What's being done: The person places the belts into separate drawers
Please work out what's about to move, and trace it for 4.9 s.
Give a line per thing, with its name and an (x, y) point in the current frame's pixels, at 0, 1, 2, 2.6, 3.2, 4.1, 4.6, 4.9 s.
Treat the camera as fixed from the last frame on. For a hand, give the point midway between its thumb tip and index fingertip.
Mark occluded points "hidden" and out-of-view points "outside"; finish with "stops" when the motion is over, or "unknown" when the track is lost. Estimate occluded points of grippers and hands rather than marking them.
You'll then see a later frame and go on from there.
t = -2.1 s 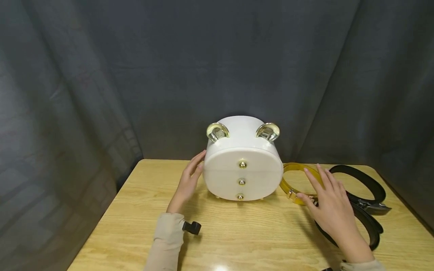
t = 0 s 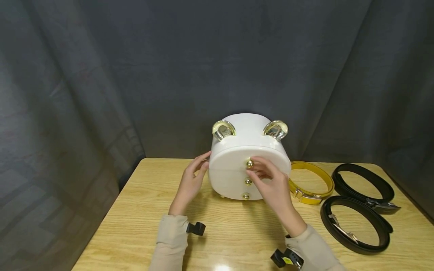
white top drawer with gold knob: (250, 160) (250, 162) (251, 171) (252, 176) (252, 181) (253, 184) stops
right hand: (252, 167) (252, 170) (254, 185) (255, 193) (257, 202) (259, 210) (257, 213) (258, 214)

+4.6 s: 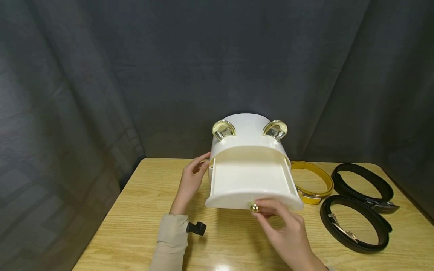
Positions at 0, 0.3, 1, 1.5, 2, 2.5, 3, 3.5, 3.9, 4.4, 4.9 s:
right hand: (257, 212) (258, 213) (272, 223) (294, 232) (316, 232) (328, 223) (337, 221) (343, 215) (342, 216) (335, 217) (332, 221)

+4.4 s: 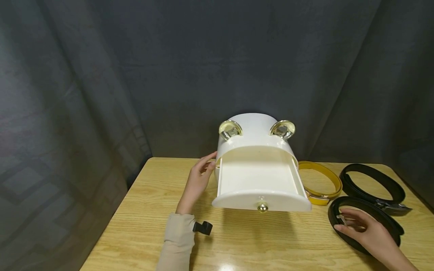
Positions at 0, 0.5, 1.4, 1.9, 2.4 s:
right hand: (344, 218) (340, 222) (350, 231) (363, 225) (380, 219)

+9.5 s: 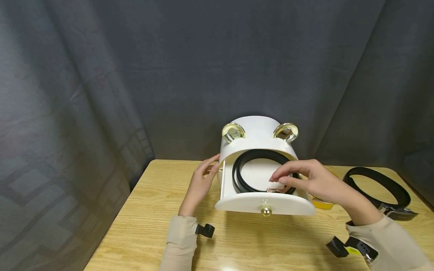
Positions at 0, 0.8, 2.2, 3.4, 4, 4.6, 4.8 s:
white top drawer with gold knob: (263, 193) (263, 193) (263, 193) (264, 193) (265, 186) (265, 182) (264, 180)
right hand: (281, 183) (302, 191) (274, 219) (271, 217) (272, 209) (271, 198) (270, 194)

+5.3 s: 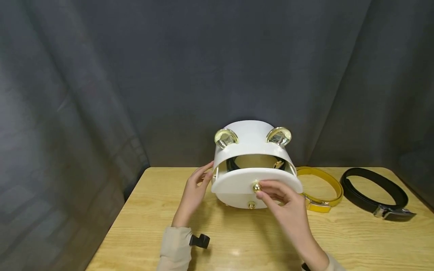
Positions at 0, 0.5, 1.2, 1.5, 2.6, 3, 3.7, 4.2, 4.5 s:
white top drawer with gold knob: (256, 180) (255, 174) (254, 168) stops
right hand: (262, 191) (260, 182) (259, 175) (258, 173) (259, 174) (260, 175) (261, 186) (259, 193) (257, 193)

